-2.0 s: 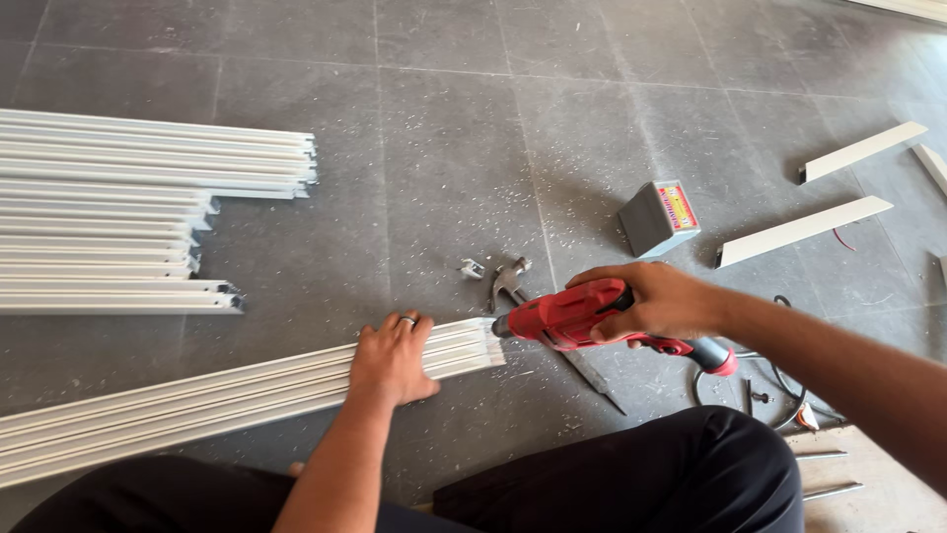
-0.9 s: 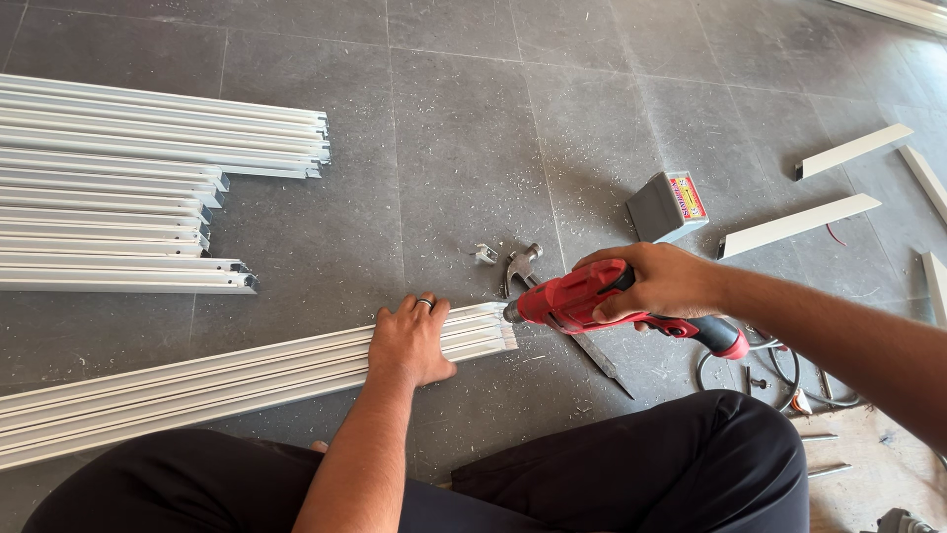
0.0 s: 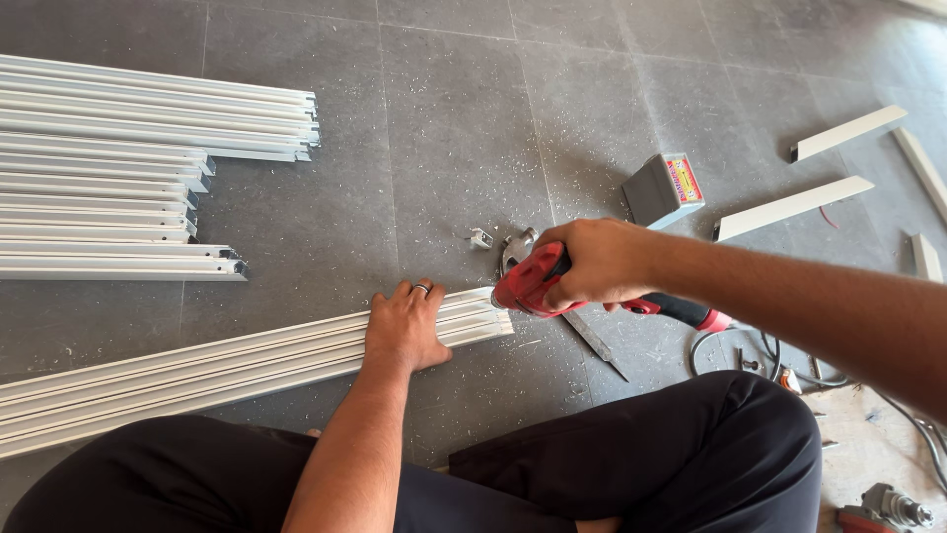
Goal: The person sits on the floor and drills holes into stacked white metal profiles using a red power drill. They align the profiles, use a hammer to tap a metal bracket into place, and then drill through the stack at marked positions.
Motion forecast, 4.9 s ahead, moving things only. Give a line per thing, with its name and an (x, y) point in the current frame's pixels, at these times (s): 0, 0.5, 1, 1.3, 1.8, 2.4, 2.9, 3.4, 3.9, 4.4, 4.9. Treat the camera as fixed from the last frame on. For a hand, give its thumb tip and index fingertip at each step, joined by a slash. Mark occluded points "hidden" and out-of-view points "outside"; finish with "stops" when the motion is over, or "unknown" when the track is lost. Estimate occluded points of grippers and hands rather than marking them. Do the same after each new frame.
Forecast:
red power drill: (545, 281) (530, 282) (520, 281) (507, 281) (552, 278) (598, 282) (592, 302) (624, 288) (595, 278) (587, 276) (528, 273)
left hand: (440, 360)/(434, 301) (441, 359)/(435, 302) (439, 360)/(433, 301) (439, 360)/(434, 301) (438, 359)/(431, 297) (433, 362)/(426, 299) (429, 367)/(423, 297) (430, 356)/(422, 291) (437, 342)/(425, 283) stops
right hand: (549, 313)/(536, 274) (540, 306)/(524, 270) (543, 302)/(519, 269) (529, 304)/(513, 280) (547, 296)/(527, 273) (626, 298)/(579, 268) (610, 285)/(588, 304) (650, 300)/(610, 274) (608, 303)/(572, 249) (594, 300)/(564, 256) (538, 302)/(520, 271)

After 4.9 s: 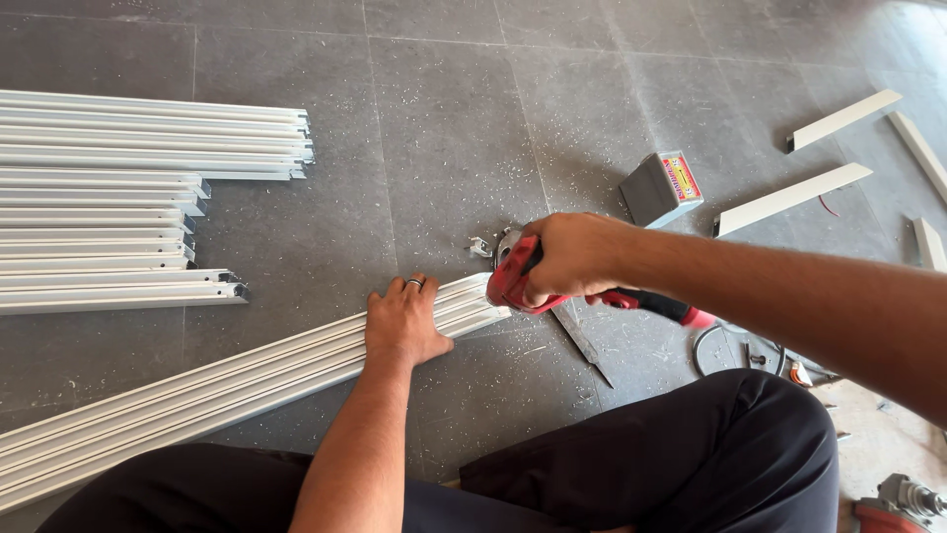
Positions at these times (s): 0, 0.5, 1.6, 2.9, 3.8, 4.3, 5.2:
red power drill: (530, 275) (525, 280) (596, 261) (614, 282) (582, 284) (573, 290) (529, 284)
shorter white metal profile bundle: (254, 398) (257, 398) (260, 391) (269, 385) (261, 391) (259, 394) (245, 398)
right hand: (541, 304)/(521, 273) (543, 309)/(524, 273) (618, 276)/(570, 250) (641, 307)/(597, 255) (597, 309)/(567, 263) (579, 312)/(558, 272) (547, 307)/(527, 276)

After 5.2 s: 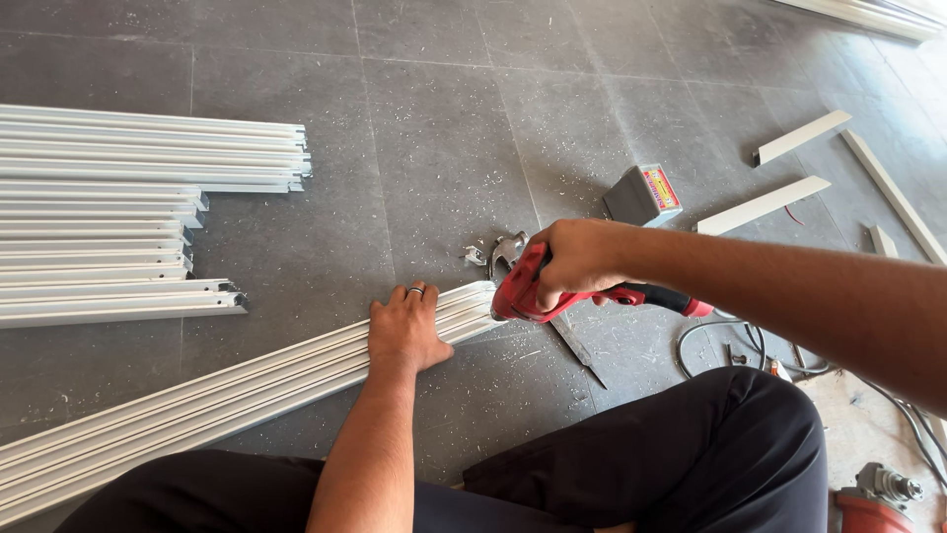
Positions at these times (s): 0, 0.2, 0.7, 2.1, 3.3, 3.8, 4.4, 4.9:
red power drill: (533, 287) (529, 290) (519, 297) (591, 286) (616, 275) (623, 285) stops
shorter white metal profile bundle: (252, 409) (252, 409) (256, 405) (268, 391) (285, 381) (230, 405) (128, 439) (138, 440)
longer white metal profile bundle: (244, 381) (245, 381) (250, 379) (258, 362) (275, 357) (216, 376) (33, 432) (35, 447)
left hand: (438, 352)/(426, 298) (437, 351)/(427, 296) (441, 353)/(427, 298) (428, 356)/(415, 296) (427, 361)/(411, 299) (437, 375)/(410, 280) (279, 300)/(173, 294) (145, 339)/(31, 458)
right hand: (552, 308)/(529, 280) (554, 310)/(530, 285) (559, 320)/(531, 302) (604, 279)/(564, 290) (643, 253)/(609, 280) (579, 274)/(608, 246) (429, 355)/(426, 325) (446, 354)/(444, 324)

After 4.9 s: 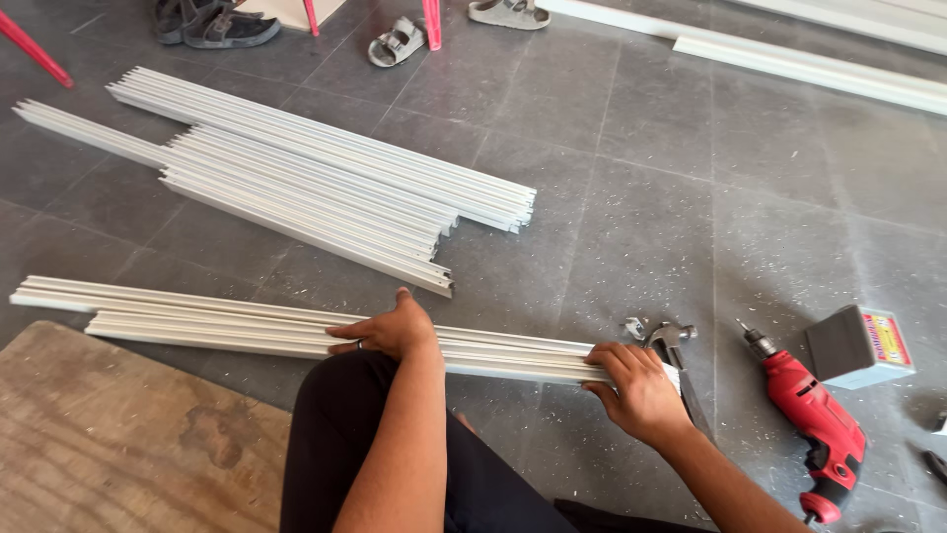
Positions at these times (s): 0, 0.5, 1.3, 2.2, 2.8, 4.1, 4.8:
shorter white metal profile bundle: (377, 348) (352, 334) (660, 301) (366, 359) (415, 355) stops
longer white metal profile bundle: (340, 323) (351, 326) (368, 332) (368, 332) (381, 284) (551, 307) (422, 331)
left hand: (402, 291)/(330, 336) (396, 301)/(361, 332) (556, 326)/(580, 296) (458, 375)/(465, 367) (367, 252)/(331, 294) (448, 318)/(473, 298) (464, 352)/(476, 332)
right hand: (587, 385)/(593, 358) (586, 377)/(594, 346) outside/(849, 239) (586, 335)/(598, 310) (572, 307)/(569, 274) (841, 304)/(818, 306) (658, 347)/(663, 354)

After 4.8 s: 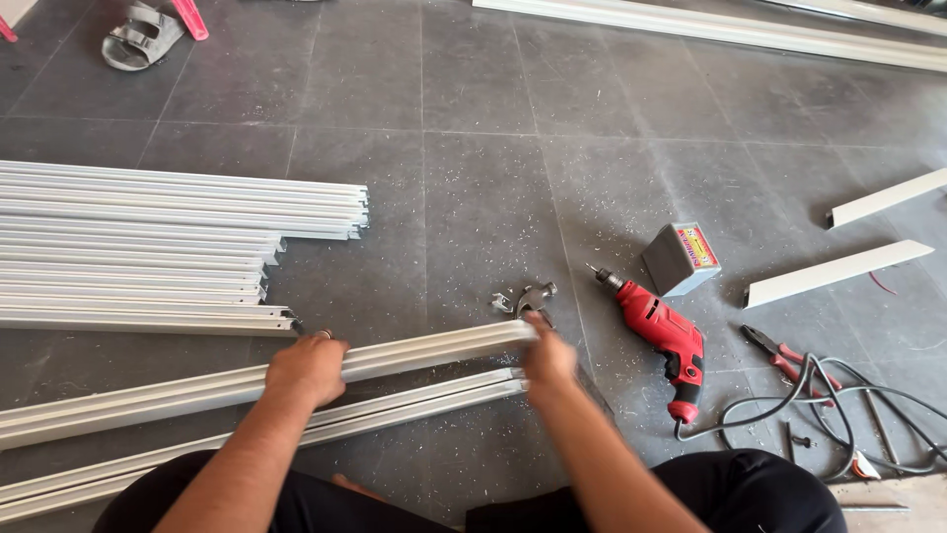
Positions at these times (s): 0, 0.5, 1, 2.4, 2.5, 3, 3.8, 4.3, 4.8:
red power drill: (661, 329) (661, 329) (661, 329) (657, 315) (656, 312) (687, 250) (574, 320) (558, 310) (529, 298)
shorter white metal profile bundle: (281, 438) (281, 438) (289, 413) (312, 404) (312, 405) (289, 413) (284, 423) stops
longer white metal profile bundle: (266, 382) (282, 383) (289, 385) (314, 377) (314, 378) (285, 386) (274, 393) stops
left hand: (330, 385)/(341, 357) (394, 431)/(387, 350) (423, 416)/(403, 347) (454, 412)/(431, 344) (458, 414)/(435, 340) (452, 407)/(436, 335) (452, 403)/(436, 349) stops
right hand: (530, 317)/(538, 319) (536, 403)/(544, 336) (484, 361)/(514, 328) (691, 317)/(669, 327) (687, 316)/(669, 321) (726, 264)/(672, 234) (599, 352)/(566, 293) (594, 336)/(558, 288) (562, 325)/(523, 280)

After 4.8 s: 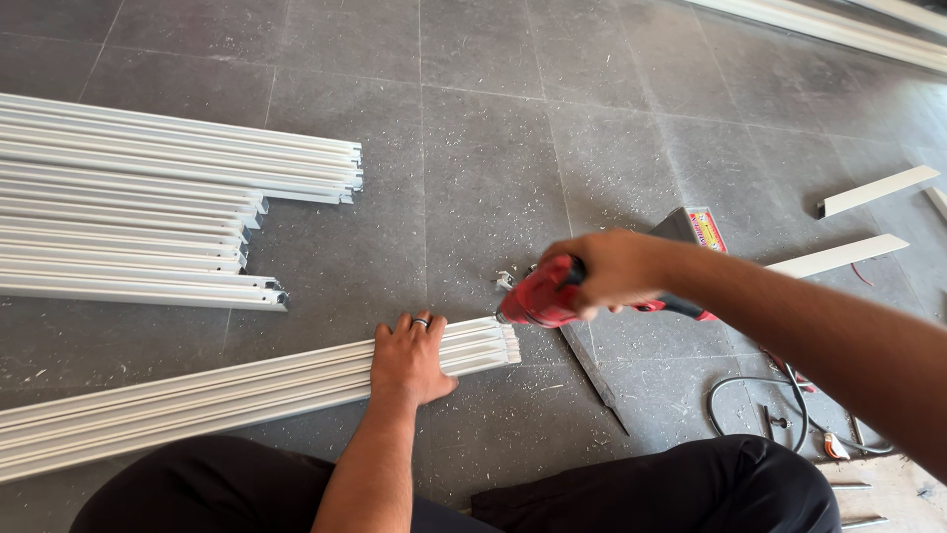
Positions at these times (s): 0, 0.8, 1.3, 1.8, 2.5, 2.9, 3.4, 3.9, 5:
red power drill: (553, 293) (573, 298) (549, 293) (526, 296) (507, 301) (559, 289) (609, 302) (610, 326) (600, 318)
shorter white metal profile bundle: (260, 403) (266, 401) (261, 404) (256, 405) (271, 400) (266, 402) (278, 398) (286, 395) (267, 404)
longer white metal profile bundle: (253, 376) (259, 373) (254, 377) (251, 378) (266, 374) (260, 376) (270, 370) (278, 369) (261, 376)
right hand: (585, 322)/(540, 270) (564, 315)/(560, 286) (547, 315)/(544, 283) (532, 320)/(531, 287) (531, 332)/(507, 294) (572, 319)/(540, 283) (621, 308)/(592, 299) (622, 316)/(596, 334) (606, 343)/(583, 292)

